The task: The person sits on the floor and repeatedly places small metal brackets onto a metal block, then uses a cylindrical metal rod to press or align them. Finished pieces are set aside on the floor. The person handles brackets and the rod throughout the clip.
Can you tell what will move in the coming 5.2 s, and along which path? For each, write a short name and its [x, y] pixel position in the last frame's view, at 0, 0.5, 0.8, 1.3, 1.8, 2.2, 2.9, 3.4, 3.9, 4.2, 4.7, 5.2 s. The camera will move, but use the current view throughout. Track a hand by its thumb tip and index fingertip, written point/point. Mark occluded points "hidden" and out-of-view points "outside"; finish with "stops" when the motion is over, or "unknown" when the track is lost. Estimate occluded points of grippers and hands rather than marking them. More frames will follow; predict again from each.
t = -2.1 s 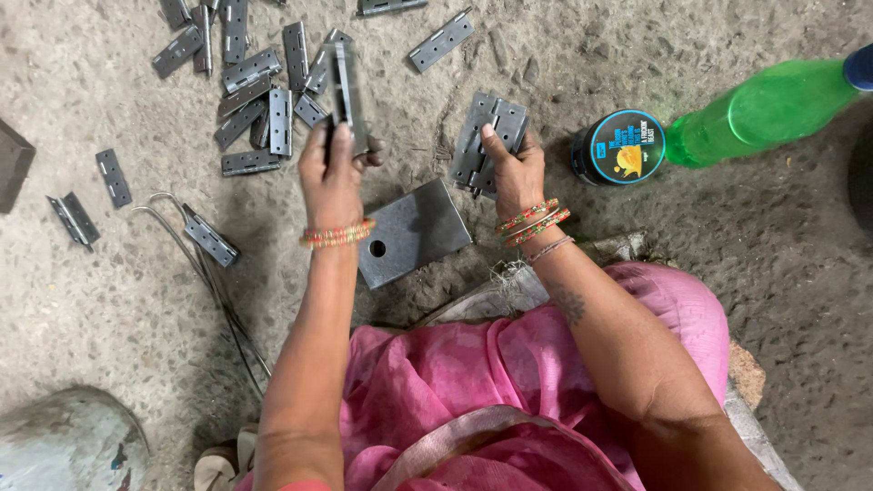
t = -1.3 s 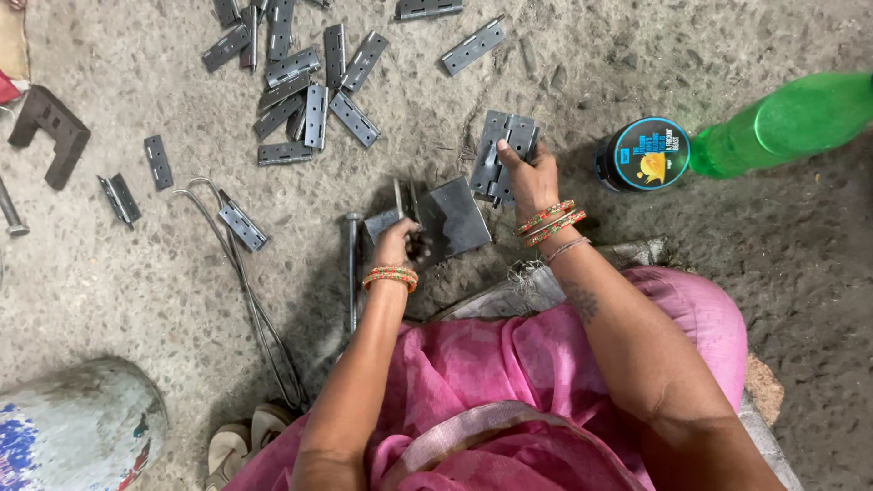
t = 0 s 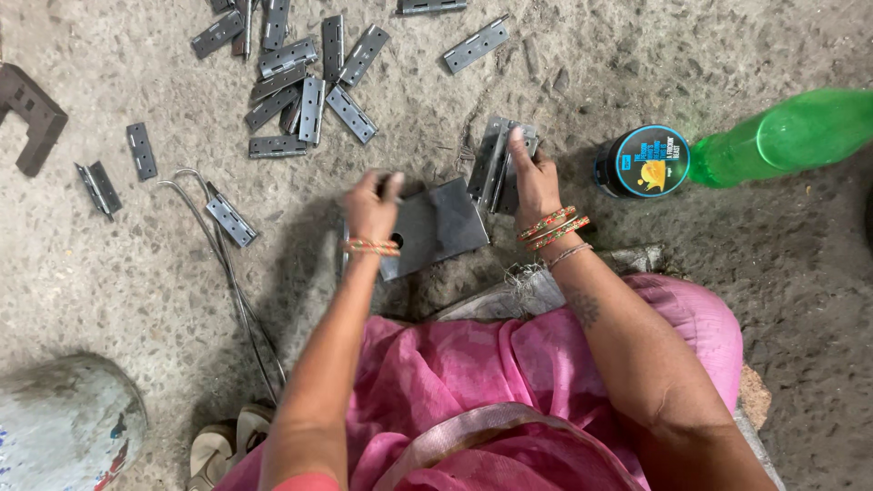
stack of metal hinges: [502, 164] [501, 178] [498, 185] [497, 180] [496, 175] [493, 174] [493, 172] [487, 173] [467, 176] [457, 186] [471, 227] [477, 236]
metal hinge: [277, 146] [290, 148] [289, 153] [359, 181] [411, 218] [367, 200] [388, 189] [425, 176] [448, 186] [433, 199] [447, 251] [452, 263]
left hand: [400, 177]/[393, 178] [282, 164]/[278, 126] [288, 176]/[274, 157] [354, 201]/[344, 178] [408, 232]/[403, 212] [392, 205]/[373, 202] [397, 214]/[379, 209] [429, 204]/[408, 192] [449, 200]/[429, 197] [429, 208]/[421, 204] [439, 239]/[430, 246] [433, 233]/[448, 238]
right hand: [518, 135]/[507, 145] [476, 174]/[492, 157] [483, 173]/[494, 166] [488, 168]/[493, 162] [488, 162]/[494, 157] [486, 157]/[493, 154] [487, 156]/[493, 151] [479, 154]/[481, 154] [444, 173]/[453, 164] [434, 188]/[445, 168] [449, 225]/[457, 201] [463, 235]/[463, 214]

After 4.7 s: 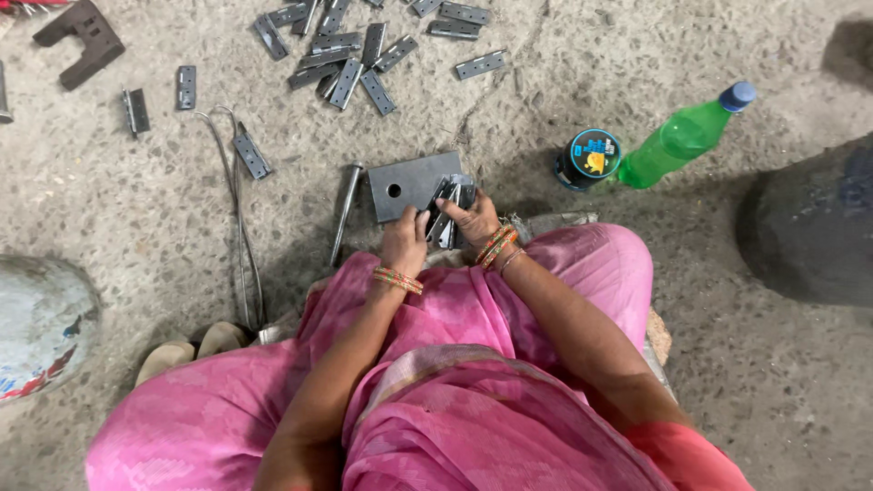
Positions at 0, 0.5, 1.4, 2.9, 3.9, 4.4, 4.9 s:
stack of metal hinges: [456, 207] [459, 215] [480, 198] [457, 179] [638, 120] hidden hidden
long steel bolt rod: [345, 214] [345, 214] [345, 214] [423, 169] [333, 212] stops
left hand: [427, 214]/[417, 221] [422, 208]/[433, 217] [458, 229]/[448, 223] [413, 208]/[407, 196] [329, 239]/[323, 238] [341, 239]/[328, 238] [346, 227]/[338, 222]
right hand: [439, 200]/[446, 186] [450, 205]/[451, 194] [478, 179]/[477, 177] [445, 188]/[450, 170] [668, 117]/[664, 101] [836, 98]/outside [800, 92]/outside

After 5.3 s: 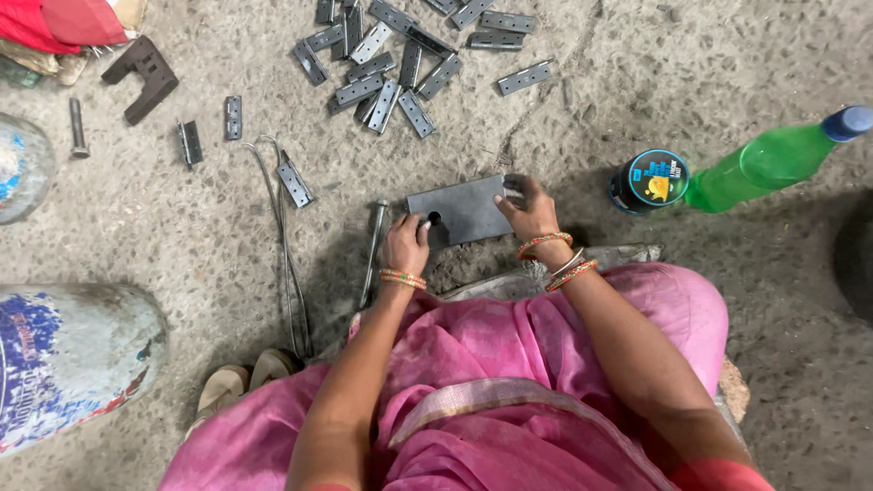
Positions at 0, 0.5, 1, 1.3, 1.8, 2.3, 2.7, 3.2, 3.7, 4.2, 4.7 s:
metal hinge: [415, 113] [418, 113] [423, 147] [400, 124] [464, 202] [504, 191] [500, 195] [495, 196] [492, 213] stops
left hand: [425, 225]/[420, 217] [430, 129]/[397, 127] [430, 161]/[424, 163] [403, 152]/[396, 144] [457, 230]/[446, 219] [497, 213]/[498, 207] [489, 215]/[495, 214] [477, 219]/[486, 212] [484, 247]/[473, 234] [455, 183]/[445, 164] [447, 110]/[433, 80]
right hand: [495, 199]/[509, 174] [500, 194]/[507, 181] [499, 195]/[503, 184] [495, 202]/[499, 189] [487, 213]/[493, 205] [505, 190]/[503, 188] [515, 188]/[513, 186] [508, 193]/[508, 188] [503, 219]/[505, 212] [504, 217]/[504, 207] [497, 222]/[496, 214]

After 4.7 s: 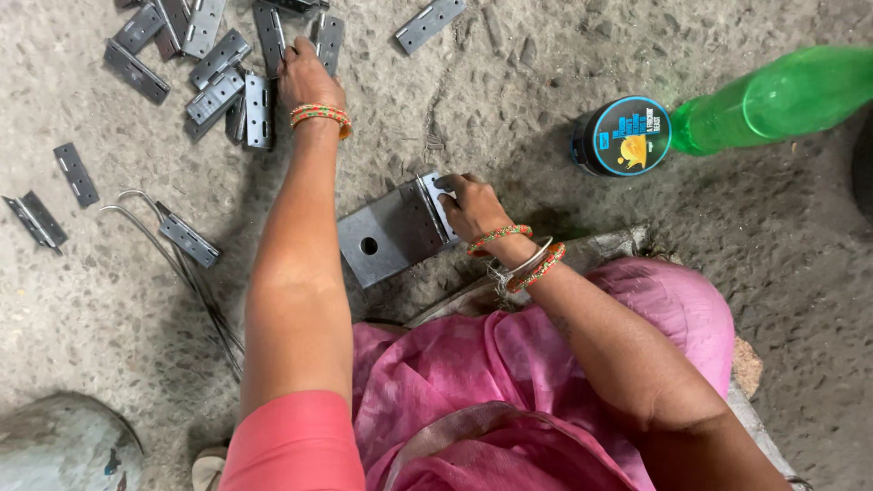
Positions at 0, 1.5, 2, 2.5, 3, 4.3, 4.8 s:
metal hinge: [435, 210] [427, 198] hidden hidden hidden hidden [436, 182]
metal hinge: [325, 48] [346, 192] [421, 187] [437, 155] [457, 138] [458, 153] [393, 200]
left hand: [340, 70]/[305, 35] [360, 218]/[342, 210] [427, 207]/[410, 195] [442, 171]/[426, 160] [452, 164]/[440, 158] [472, 170]/[470, 170] [400, 203]/[393, 204]
right hand: [444, 196]/[441, 185] [436, 183]/[430, 169] [411, 163]/[418, 148] [446, 123]/[437, 115] [462, 100]/[470, 109] [480, 91]/[481, 118] [429, 134]/[431, 133]

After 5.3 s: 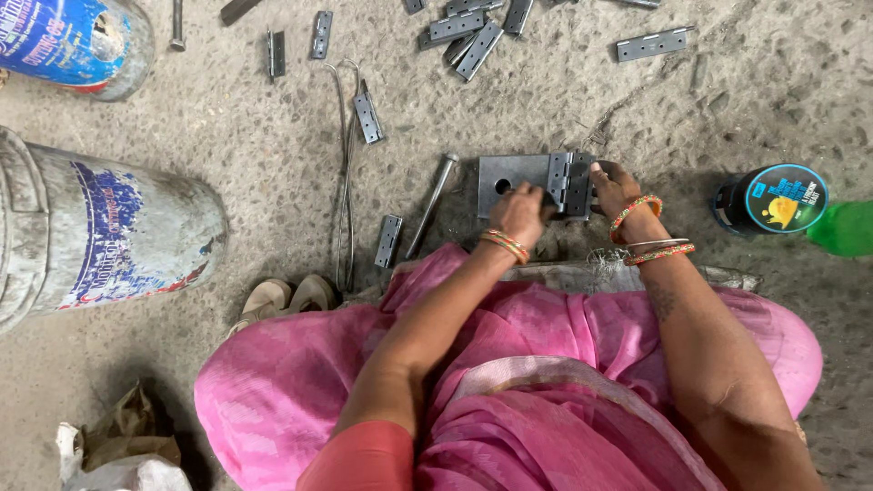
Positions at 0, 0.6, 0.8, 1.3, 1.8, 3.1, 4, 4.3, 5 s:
metal hinge: [581, 185] [577, 189] [571, 192] [569, 197] [563, 198] hidden hidden hidden [508, 174]
metal hinge: [561, 183] [560, 187] [555, 189] [554, 194] [550, 195] hidden hidden hidden [508, 174]
metal hinge: [389, 241] [394, 233] [392, 232] [454, 113] [502, 143] [592, 169] [604, 160] [645, 156] [642, 167]
left hand: [544, 204]/[538, 189] [402, 246]/[375, 228] [403, 244]/[380, 241] [456, 137]/[446, 125] [497, 164]/[483, 148] [575, 204]/[571, 178] [588, 185]/[580, 150] [578, 188]/[574, 164] [553, 226]/[547, 178]
right hand: [590, 161]/[591, 160] [579, 171]/[586, 159] [577, 175]/[583, 168] [581, 178]/[586, 168] [576, 183]/[580, 176] [578, 165]/[583, 167] [604, 152]/[596, 170] [655, 134]/[635, 141] [624, 154]/[648, 151]

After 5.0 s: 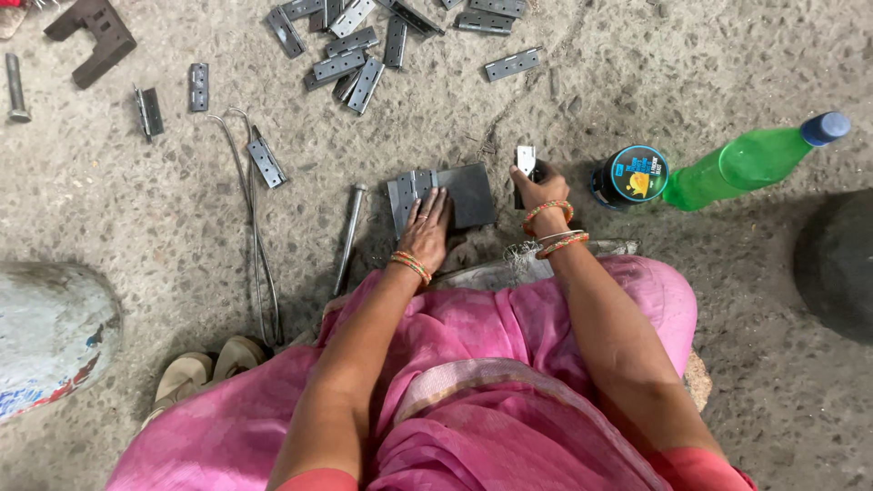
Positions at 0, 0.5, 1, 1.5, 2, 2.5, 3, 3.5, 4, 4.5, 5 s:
long steel bolt rod: [349, 239] [351, 229] [353, 229] [358, 224] [359, 222] [345, 214] [415, 166] [447, 180] [446, 194] stops
metal hinge: [415, 195] [417, 199] [417, 199] [426, 200] [485, 183] [512, 178] [482, 194] stops
metal hinge: [415, 195] [417, 198] [417, 198] [423, 199] [482, 183] [509, 178] [478, 192] stops
metal hinge: [525, 169] [500, 178] [524, 150] stops
left hand: [465, 235]/[450, 193] [361, 262]/[337, 247] [351, 265]/[339, 249] [358, 268]/[344, 241] [361, 259]/[350, 242] [351, 228]/[346, 237] [404, 212]/[399, 199] [432, 221]/[423, 208] [433, 225]/[428, 215] stops
right hand: [510, 161]/[528, 155] [478, 182]/[507, 175] [502, 153]/[526, 141] [414, 197]/[468, 149] [464, 192]/[511, 150] [489, 174]/[509, 155] [461, 193]/[469, 174] stops

